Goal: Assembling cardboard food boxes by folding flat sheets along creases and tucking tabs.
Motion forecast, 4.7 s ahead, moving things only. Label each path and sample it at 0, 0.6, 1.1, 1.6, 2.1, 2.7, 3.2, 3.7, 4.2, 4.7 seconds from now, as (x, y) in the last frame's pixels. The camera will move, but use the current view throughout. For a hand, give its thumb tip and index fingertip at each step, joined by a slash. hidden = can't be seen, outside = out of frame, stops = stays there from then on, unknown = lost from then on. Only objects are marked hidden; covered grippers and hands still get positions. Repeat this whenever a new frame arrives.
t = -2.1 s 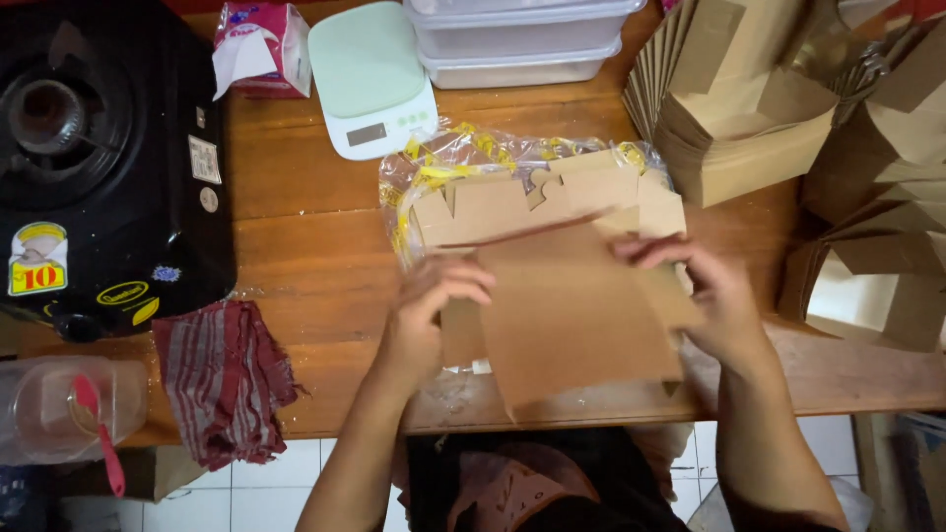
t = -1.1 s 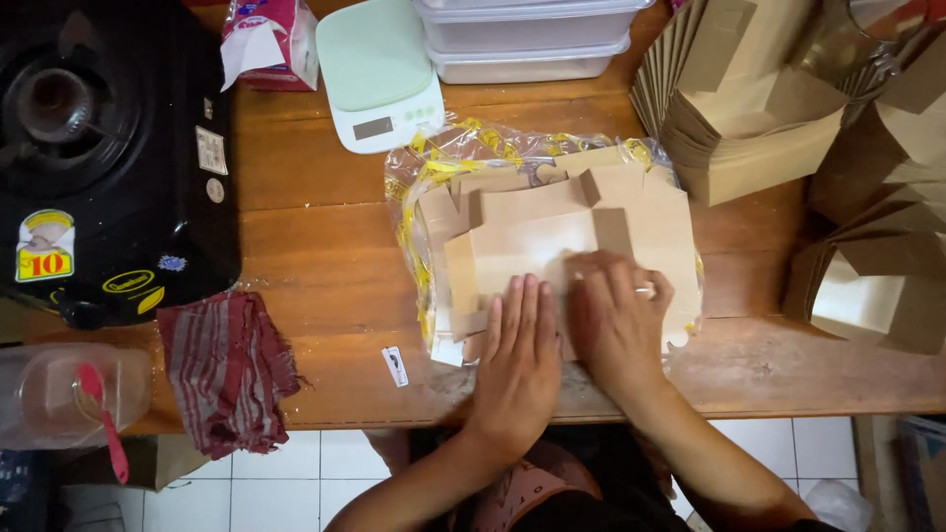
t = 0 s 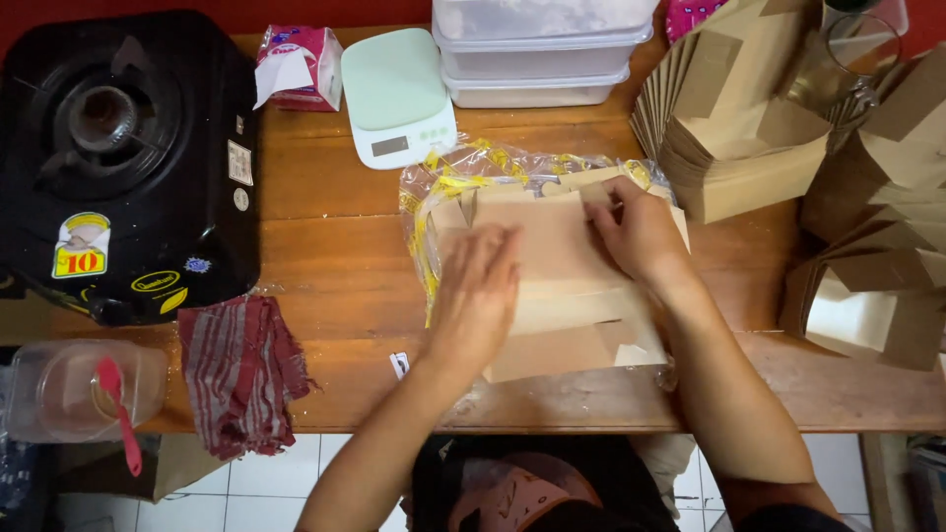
brown cardboard food box: (550, 281) (535, 290) (535, 297) (540, 313) (540, 311) (556, 313) (548, 288) (556, 279) (564, 281) (559, 274)
left hand: (518, 267)/(524, 227) (484, 242)/(477, 207) (487, 252)/(484, 222) (468, 289)/(489, 283) (532, 306)/(528, 261) (518, 305)/(462, 252) (459, 283)/(421, 231) (464, 261)/(446, 226) (486, 256)/(487, 219) (489, 253)/(438, 197)
right hand: (590, 214)/(596, 196) (580, 244)/(585, 200) (577, 245)/(572, 200) (603, 263)/(584, 263) (537, 305)/(530, 251) (595, 290)/(640, 227) (634, 253)/(656, 212) (664, 241)/(676, 204) (679, 238)/(674, 202) (651, 253)/(692, 214)

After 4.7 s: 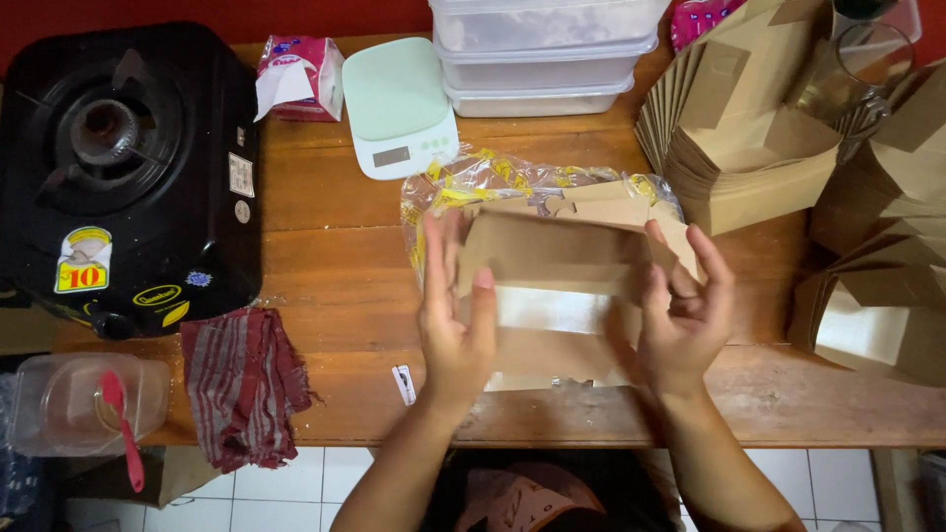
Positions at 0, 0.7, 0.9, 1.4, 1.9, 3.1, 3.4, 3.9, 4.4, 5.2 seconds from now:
brown cardboard food box: (559, 296) (552, 291) (559, 295) (548, 286) (546, 302) (584, 294) (568, 280) (564, 287) (575, 269) (590, 282)
left hand: (488, 276)/(434, 219) (584, 312)/(585, 306) (591, 313)/(598, 303) (594, 323)/(598, 302) (604, 345)/(596, 329) (484, 297)/(450, 243) (481, 279)/(484, 253) (509, 294)/(503, 267) (517, 287)/(510, 276) (537, 317)/(531, 292)
right hand: (653, 271)/(695, 232) (625, 309)/(632, 292) (643, 314)/(647, 298) (613, 316)/(618, 308) (628, 334)/(632, 321) (697, 280)/(699, 279) (646, 271)/(667, 288) (562, 280)/(573, 281) (558, 285)/(572, 283) (565, 313)/(580, 313)

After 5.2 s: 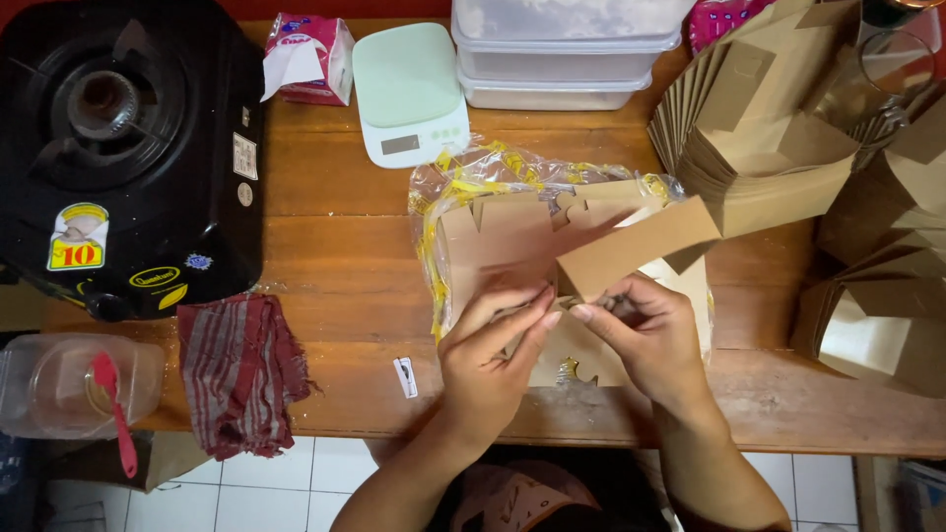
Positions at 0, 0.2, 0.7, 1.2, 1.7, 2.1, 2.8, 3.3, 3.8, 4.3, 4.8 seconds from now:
brown cardboard food box: (606, 281) (608, 274) (612, 279) (605, 290) (565, 299) (537, 294) (534, 300) (577, 238) (579, 237) (578, 229) (586, 221)
left hand: (553, 315)/(549, 289) (555, 310)/(555, 299) (559, 310)/(561, 295) (561, 305)/(550, 264) (470, 289)/(447, 236) (440, 270)/(429, 215) (449, 267)/(429, 233) (603, 329)/(604, 295) (595, 322)/(597, 304) (567, 299)/(559, 279) (555, 307)/(546, 286)
right hand: (576, 311)/(592, 313) (577, 310)/(593, 309) (573, 313)/(592, 314) (561, 307)/(562, 307) (551, 382)/(539, 334) (604, 308)/(636, 244) (608, 285)/(614, 289) (639, 257)/(640, 248) (638, 256)/(635, 264) (617, 271)/(622, 243) (600, 285)/(604, 276)

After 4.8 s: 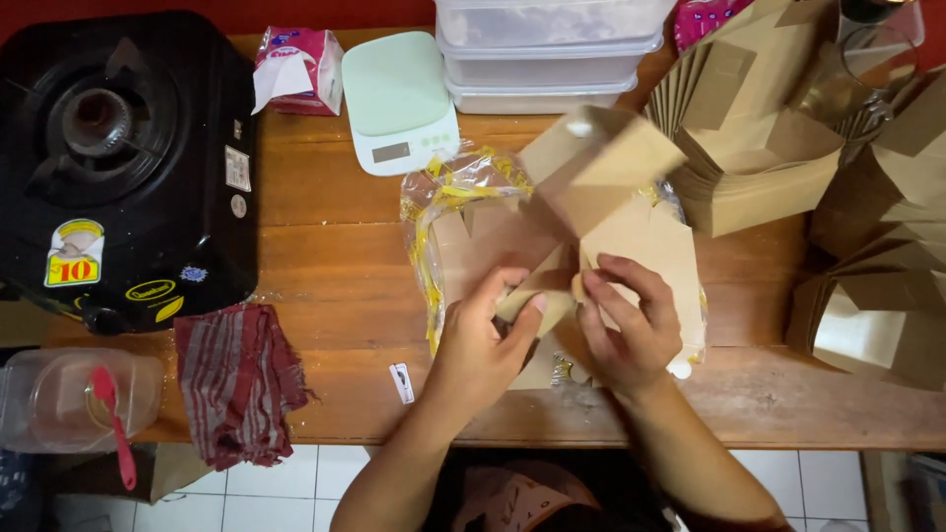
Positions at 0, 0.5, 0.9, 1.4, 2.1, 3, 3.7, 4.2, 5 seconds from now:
brown cardboard food box: (569, 222) (548, 247) (544, 257) (466, 202) (490, 273) (495, 282) (627, 275) (643, 334) (593, 335)
left hand: (542, 308)/(533, 287) (531, 300)/(535, 300) (544, 308)/(555, 283) (513, 295)/(498, 257) (569, 314)/(569, 283) (567, 319)/(572, 314) (559, 324)/(590, 305) (564, 342)/(586, 308) (572, 291)/(570, 304)
right hand: (586, 285)/(589, 276) (584, 317)/(552, 295) (573, 323)/(563, 313) (561, 360)/(561, 328) (586, 290)/(603, 288) (587, 306)/(596, 287) (699, 255)/(671, 230) (612, 276)/(612, 241) (607, 339)/(595, 273)

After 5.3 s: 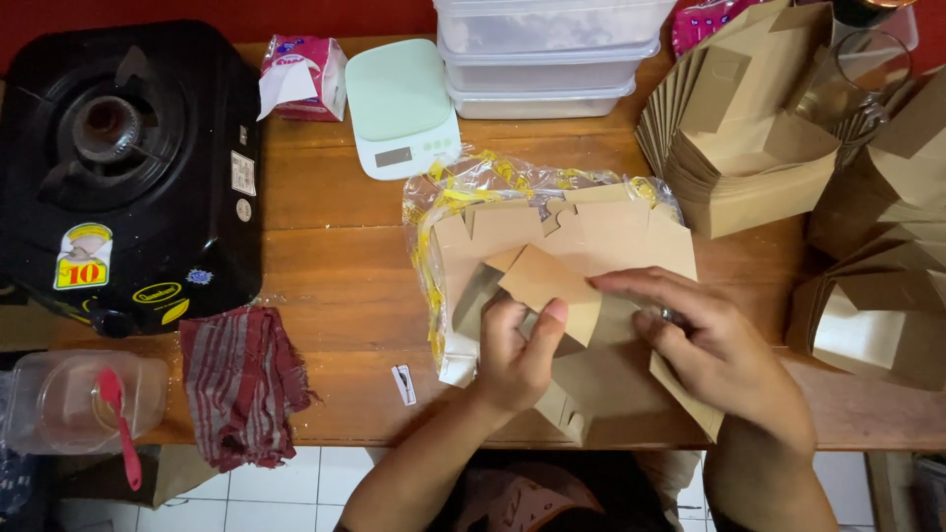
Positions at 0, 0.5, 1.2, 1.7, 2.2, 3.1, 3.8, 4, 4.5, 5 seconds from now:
brown cardboard food box: (591, 343) (583, 318) (583, 316) (590, 313) (550, 261) (540, 248) (538, 252) (536, 252) (553, 258) (548, 305)
left hand: (558, 305)/(529, 345) (589, 305)/(589, 296) (604, 328)/(609, 310) (596, 318)/(607, 320) (624, 307)/(642, 278) (590, 298)/(579, 292) (587, 302)/(581, 293) (580, 299)/(575, 287) (578, 310)/(601, 297) (530, 400)/(548, 396)
right hand: (635, 313)/(599, 288) (634, 316)/(645, 307) (634, 312)/(658, 287) (628, 309)/(625, 284) (699, 257)/(677, 246) (610, 288)/(631, 242) (609, 283)/(630, 249) (610, 303)/(626, 262) (618, 305)/(638, 291) (702, 248)/(691, 254)

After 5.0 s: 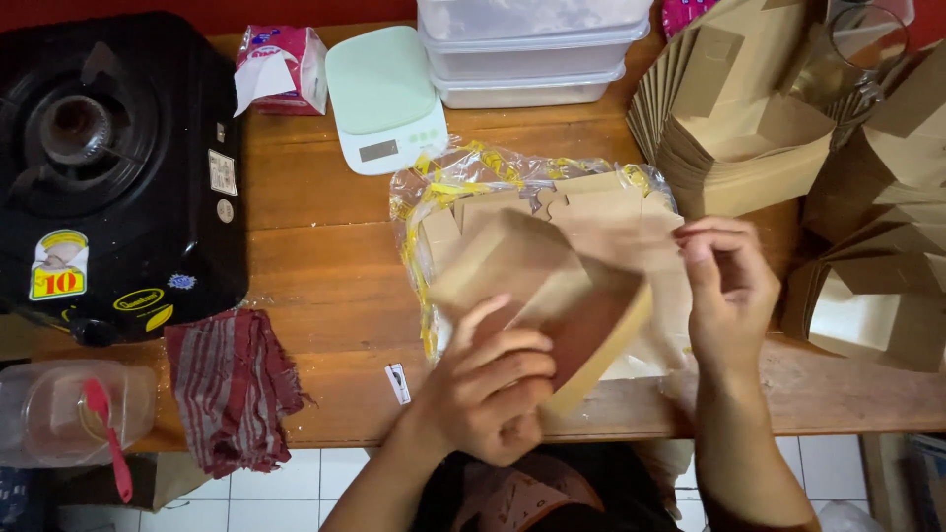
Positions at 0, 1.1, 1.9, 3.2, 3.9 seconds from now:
brown cardboard food box: (540, 303) (556, 321) (562, 315) (558, 312) (554, 330)
left hand: (524, 402)/(542, 397) (485, 301)/(481, 247) (500, 300)/(501, 254) (516, 284)/(511, 220) (520, 362)/(511, 316)
right hand: (697, 239)/(686, 245) (598, 276)/(600, 237) (584, 291)/(575, 249) (567, 251)/(555, 223) (601, 333)/(585, 312)

